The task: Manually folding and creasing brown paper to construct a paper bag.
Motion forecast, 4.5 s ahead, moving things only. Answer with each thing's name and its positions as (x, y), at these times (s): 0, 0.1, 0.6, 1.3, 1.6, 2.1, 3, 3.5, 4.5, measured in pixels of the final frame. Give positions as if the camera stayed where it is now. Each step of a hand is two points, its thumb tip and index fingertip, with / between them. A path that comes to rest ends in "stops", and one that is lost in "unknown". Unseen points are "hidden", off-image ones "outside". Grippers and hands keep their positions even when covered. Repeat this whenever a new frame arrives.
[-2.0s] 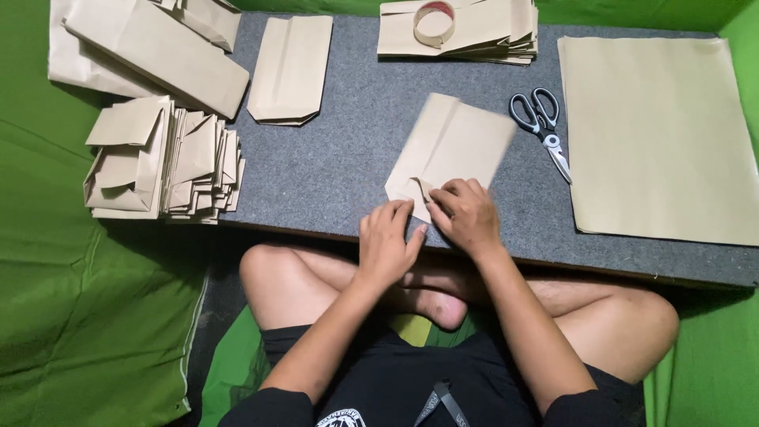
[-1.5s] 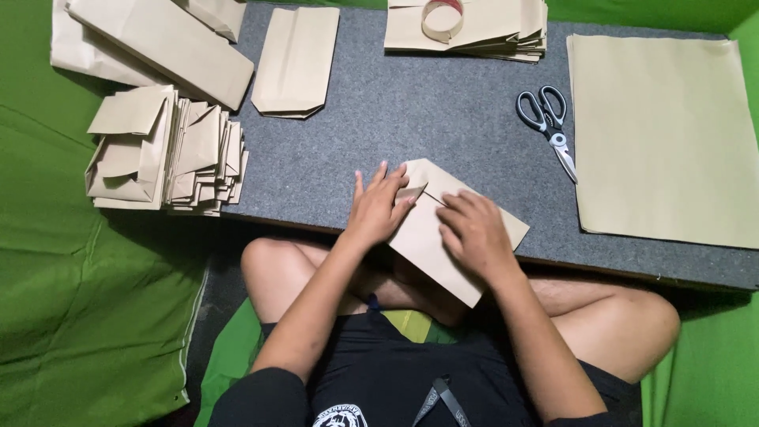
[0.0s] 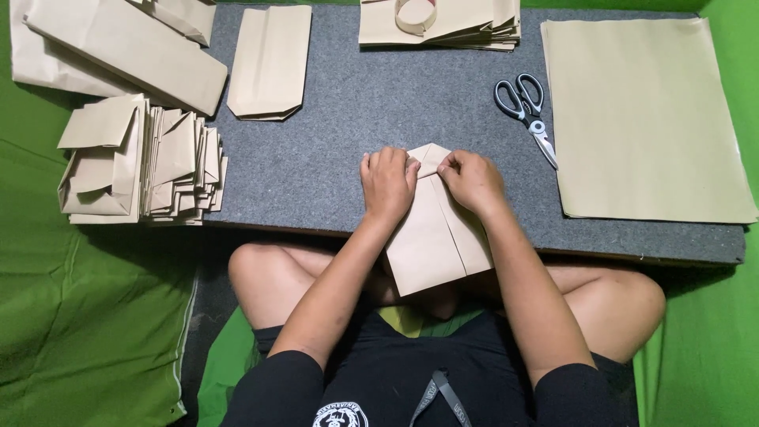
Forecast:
partly folded brown paper bag: (432, 219) (432, 220) (431, 219) (421, 197) (422, 195) (420, 195) (420, 194) (421, 195) (427, 195)
black and gray handled scissors: (531, 117) (531, 117) (531, 117) (529, 125) (478, 105) (445, 99) (441, 100) (443, 106) (444, 107)
left hand: (418, 166)/(406, 163) (419, 166)/(406, 163) (431, 177)/(427, 165) (439, 186)/(433, 151) (439, 185)/(434, 150) (437, 185)/(431, 149) (436, 185)/(432, 148) (438, 186)/(435, 148) (437, 149)/(431, 143)
right hand: (445, 173)/(444, 172) (445, 173)/(445, 173) (447, 172)/(446, 174) (532, 152)/(537, 149) (478, 131)/(488, 125) (447, 131)/(455, 119) (445, 128)/(435, 105) (448, 128)/(439, 107) (454, 128)/(440, 110)

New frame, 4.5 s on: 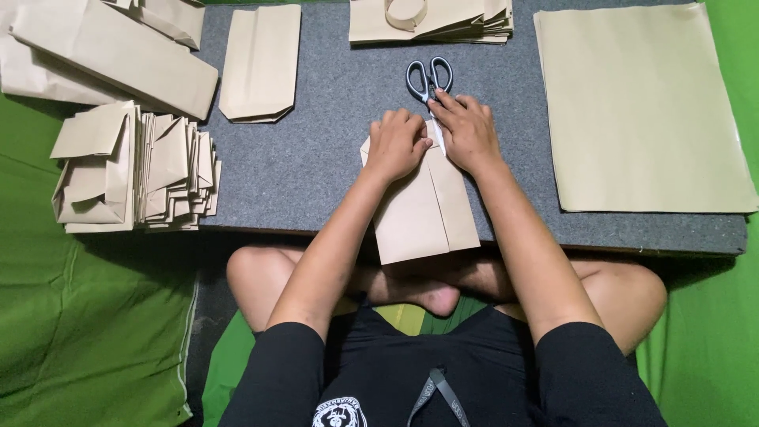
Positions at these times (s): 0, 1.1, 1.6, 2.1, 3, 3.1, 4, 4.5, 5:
black and gray handled scissors: (432, 101) (431, 100) (432, 99) (430, 99) (473, 88) stops
left hand: (427, 144)/(420, 138) (428, 139)/(428, 128) (427, 140)/(425, 131) (425, 138)/(423, 132) (428, 135)/(421, 109) (422, 126)/(419, 107) (378, 165)/(379, 150) stops
right hand: (443, 122)/(428, 104) (442, 119)/(428, 102) (442, 127)/(430, 103) (441, 128)/(430, 103) (450, 122)/(437, 113) (423, 139)/(420, 123) (416, 138)/(403, 139) stops

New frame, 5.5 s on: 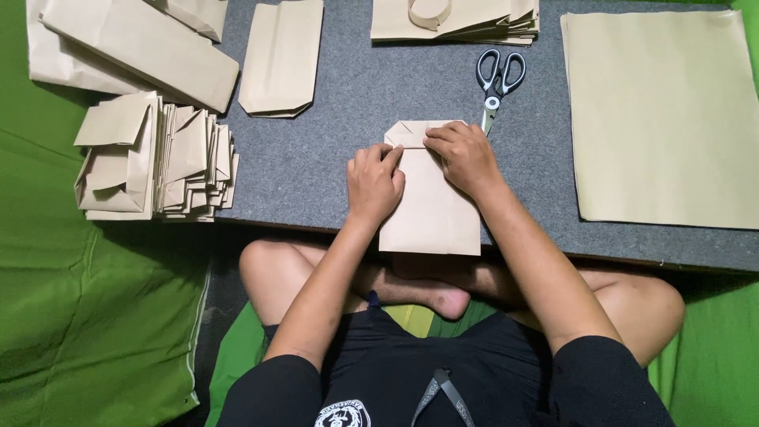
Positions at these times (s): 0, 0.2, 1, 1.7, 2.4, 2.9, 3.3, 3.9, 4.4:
left hand: (396, 170)/(402, 151) (396, 170)/(401, 151) (416, 140)/(401, 146) (421, 144)/(422, 141) (422, 143)/(426, 138) (422, 142)/(426, 137) (421, 142)/(426, 137) (413, 143)/(426, 138) (391, 145)/(417, 126)
right hand: (435, 142)/(424, 144) (436, 142)/(425, 143) (434, 143)/(425, 145) (430, 153)/(426, 143) (430, 158)/(424, 151) (461, 149)/(457, 149) (489, 137)/(484, 140) (449, 160)/(440, 143) (447, 158)/(440, 142)

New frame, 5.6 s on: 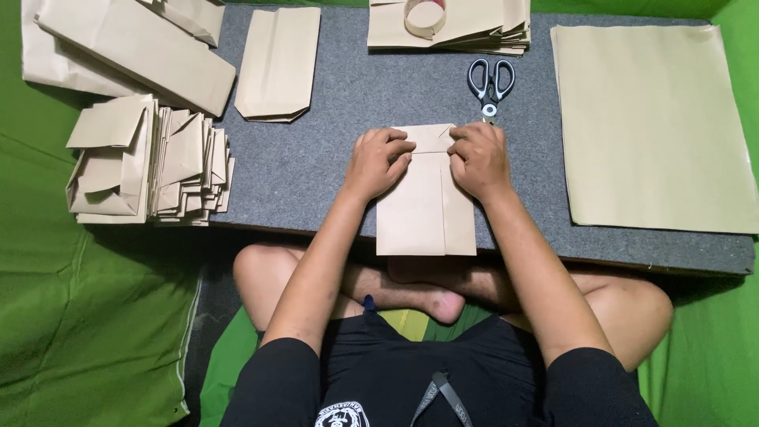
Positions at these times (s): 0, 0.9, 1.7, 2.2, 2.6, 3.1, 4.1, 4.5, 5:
left hand: (409, 157)/(413, 149) (438, 148)/(418, 146) (440, 164)/(438, 153) (441, 161)/(438, 154) (438, 151)/(429, 155) (433, 147)/(423, 153) (406, 150)/(399, 133) (399, 149)/(400, 135) (394, 155)/(402, 136)
right hand: (455, 148)/(449, 152) (444, 147)/(445, 129) (449, 147)/(450, 146) (449, 146)/(444, 132) (450, 146)/(445, 136) stops

